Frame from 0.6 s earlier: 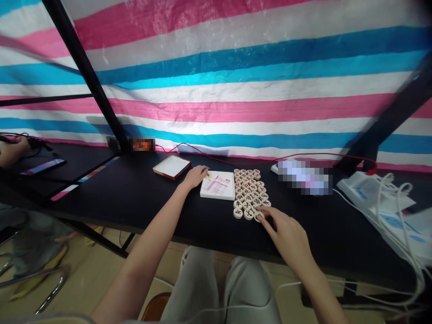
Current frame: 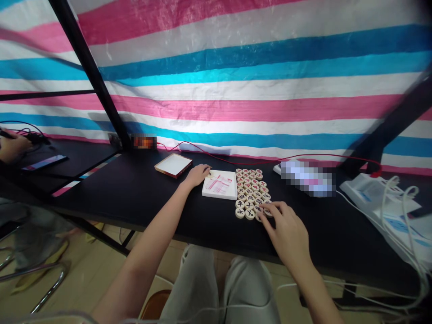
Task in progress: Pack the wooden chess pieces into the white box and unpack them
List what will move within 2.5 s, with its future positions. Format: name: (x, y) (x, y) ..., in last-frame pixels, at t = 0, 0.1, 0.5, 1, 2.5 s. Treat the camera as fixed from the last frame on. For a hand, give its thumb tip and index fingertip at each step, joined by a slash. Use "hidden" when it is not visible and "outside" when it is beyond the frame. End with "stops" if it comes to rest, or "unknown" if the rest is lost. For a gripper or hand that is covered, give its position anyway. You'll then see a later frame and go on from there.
round wooden chess piece: (261, 210) (259, 204) hidden hidden (220, 169)
right hand: (261, 212)/(262, 207) (257, 204)/(257, 200) (213, 175)/(214, 171) (211, 173)/(214, 171) (221, 169)/(222, 167)

